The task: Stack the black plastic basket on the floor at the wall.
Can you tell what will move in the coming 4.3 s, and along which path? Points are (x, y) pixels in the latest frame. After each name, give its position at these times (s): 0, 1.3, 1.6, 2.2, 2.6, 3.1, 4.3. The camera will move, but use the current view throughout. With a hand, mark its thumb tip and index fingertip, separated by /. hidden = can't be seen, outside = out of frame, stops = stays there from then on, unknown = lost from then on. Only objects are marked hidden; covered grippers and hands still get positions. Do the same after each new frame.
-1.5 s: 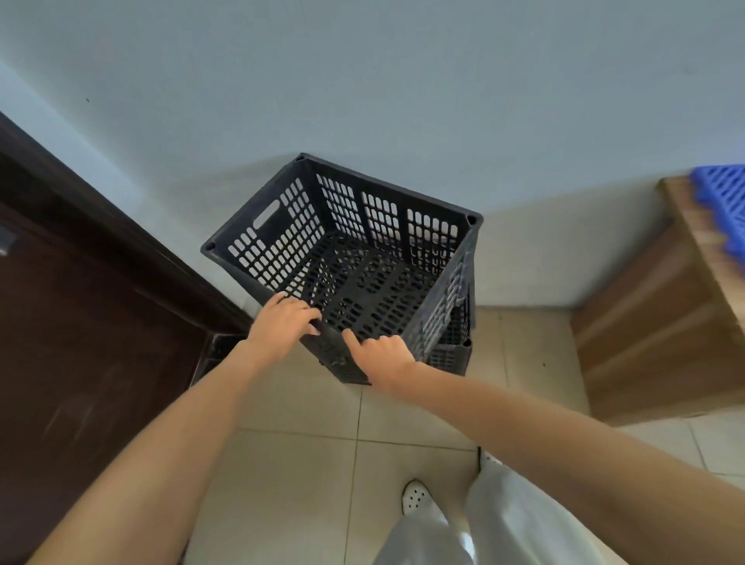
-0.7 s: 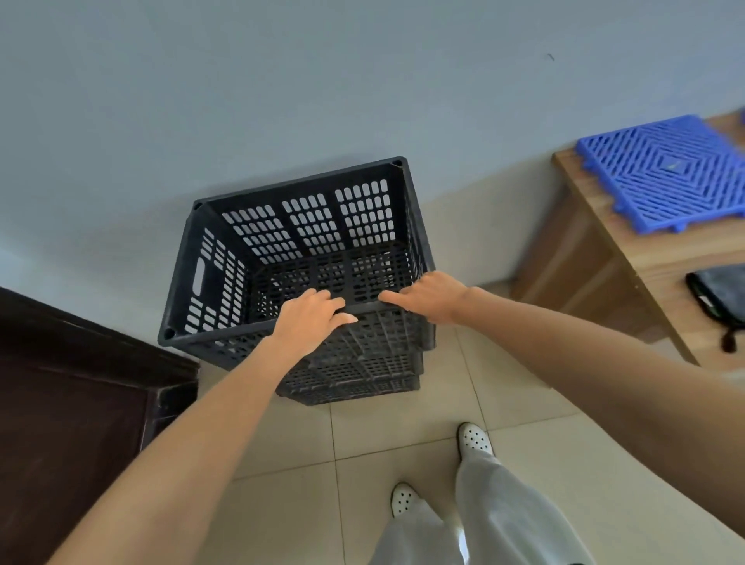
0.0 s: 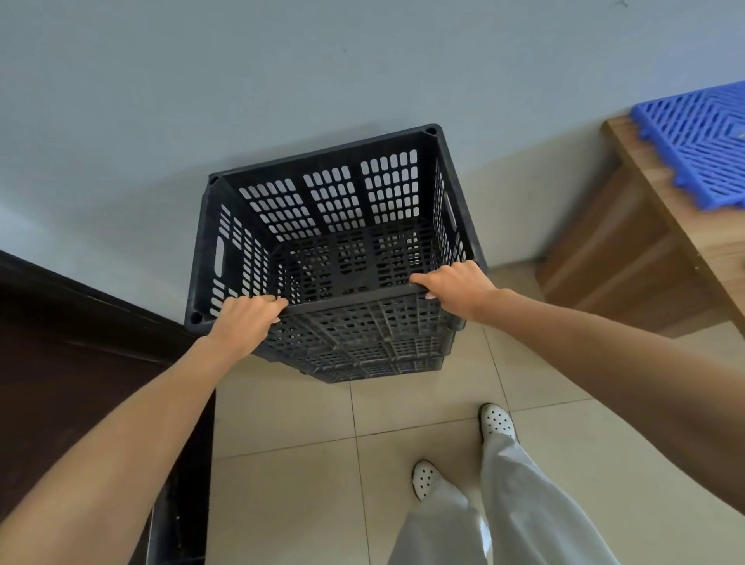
black plastic basket: (338, 254) (339, 219) (339, 204) (341, 230) (326, 235) (318, 235) (331, 242)
left hand: (272, 317)/(277, 303) (439, 170)/(439, 141) (450, 164)/(444, 139) (350, 172)/(348, 133) (341, 181)/(342, 132) (230, 221)/(202, 188) (232, 291)/(221, 262)
right hand: (435, 288)/(412, 272) (435, 235)/(454, 191) (431, 238)/(451, 191) (411, 165)/(414, 126) (391, 157)/(398, 116) (251, 201)/(231, 168) (232, 305)/(240, 279)

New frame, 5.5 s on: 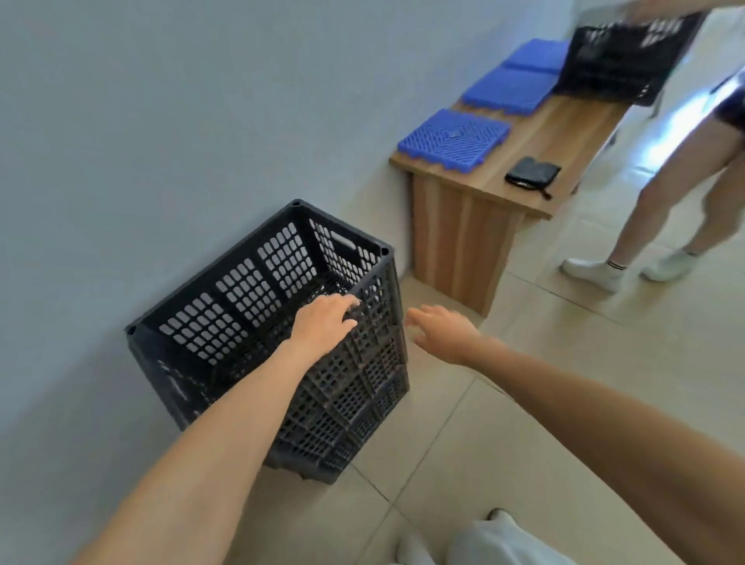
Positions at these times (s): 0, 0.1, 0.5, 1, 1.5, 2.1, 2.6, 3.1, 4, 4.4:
left hand: (356, 316)/(358, 299) (405, 309)/(408, 300) (712, 348)/(716, 342) outside outside outside outside outside outside outside
right hand: (411, 333)/(407, 322) (466, 333)/(462, 323) outside outside outside outside outside outside outside outside

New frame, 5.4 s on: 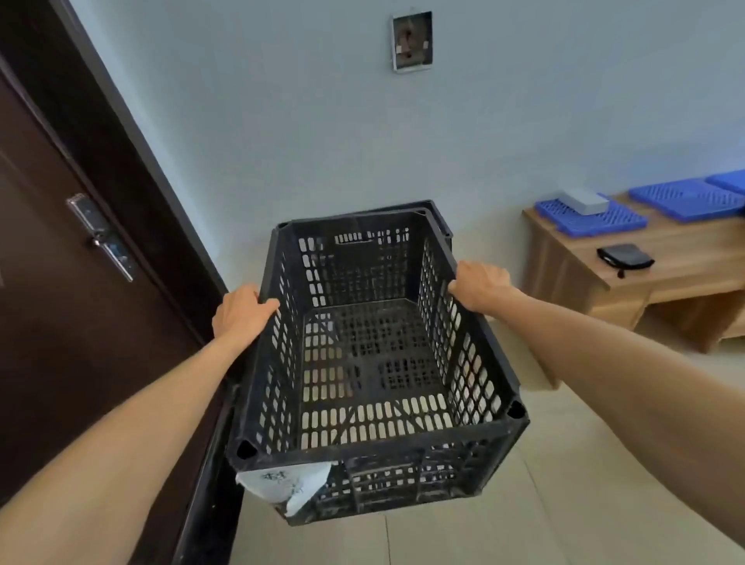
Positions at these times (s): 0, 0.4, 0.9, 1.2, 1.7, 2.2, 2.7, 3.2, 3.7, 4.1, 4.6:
black plastic basket with white label: (372, 355) (348, 255) (352, 206) (345, 205) (346, 208) (344, 202) (348, 192) (363, 189) (376, 178) (369, 181) (365, 180)
left hand: (273, 301)/(258, 307) (272, 206)/(262, 210) (299, 162)/(290, 162) (303, 160)/(295, 162) (315, 156)/(307, 160) (345, 155)/(346, 151) (389, 175)/(381, 174) (357, 177)/(367, 161) (333, 182)/(347, 168) (327, 174)/(326, 172) (323, 172)/(321, 169)
right hand: (454, 278)/(464, 281) (415, 190)/(423, 191) (413, 161)/(420, 162) (400, 155)/(405, 157) (401, 152)/(411, 157) (407, 155)/(401, 142) (395, 158)/(395, 152) (387, 163)/(398, 156) (367, 167)/(394, 163) (375, 179)/(374, 161) (370, 173)/(371, 163)

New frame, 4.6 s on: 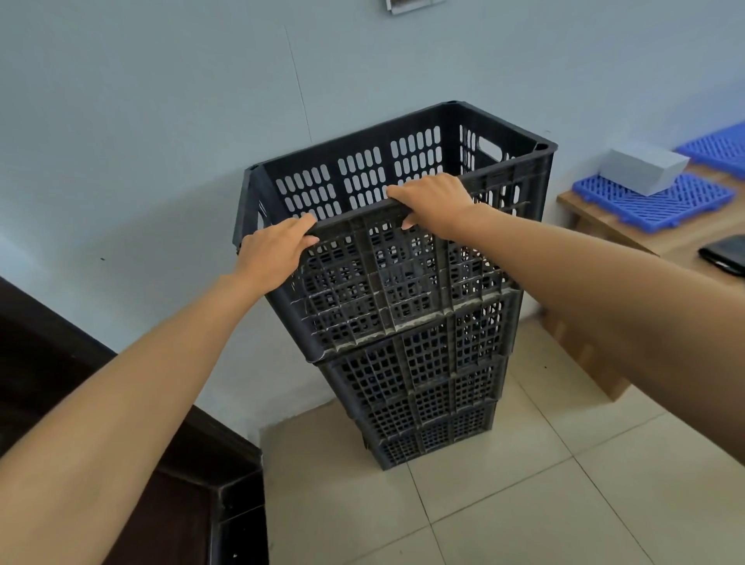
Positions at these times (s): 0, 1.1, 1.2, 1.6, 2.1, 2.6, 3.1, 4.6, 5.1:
black plastic basket with white label: (392, 230) (404, 227) (408, 224) (414, 217) (425, 211) (397, 211) (395, 218) (394, 226) (406, 213)
left hand: (314, 235)/(306, 228) (340, 244)/(334, 242) (349, 234)/(340, 234) (497, 142)/(481, 145) (512, 146)/(496, 136) (455, 132)/(451, 89) (437, 149)/(437, 100) (285, 217)/(256, 177) (265, 203)/(266, 211)
right hand: (403, 219)/(401, 199) (410, 229)/(406, 205) (411, 211)/(405, 194) (512, 138)/(496, 135) (503, 141)/(491, 122) (469, 126)/(471, 96) (445, 132)/(445, 95) (298, 197)/(264, 162) (264, 200)/(276, 206)

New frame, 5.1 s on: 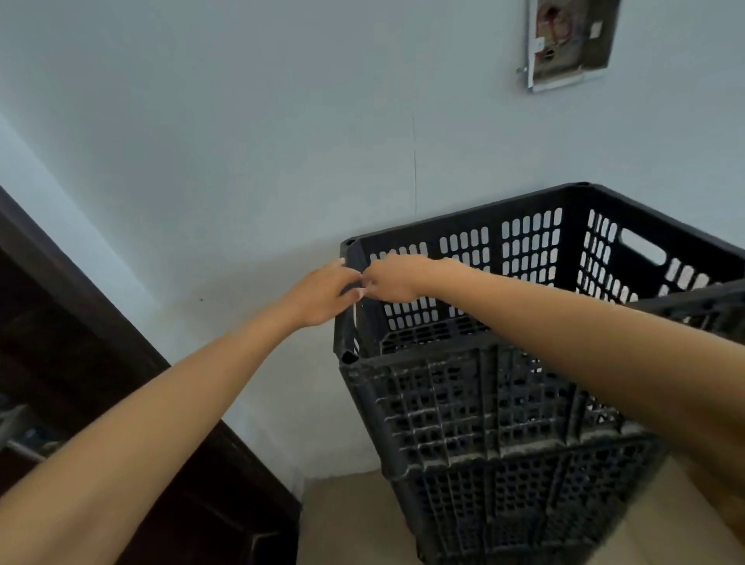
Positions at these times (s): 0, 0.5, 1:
left hand: (363, 289)/(362, 295) (420, 329)/(422, 312) (417, 323)/(419, 303)
right hand: (363, 287)/(373, 290) (424, 342)/(433, 338) (425, 338)/(435, 325)

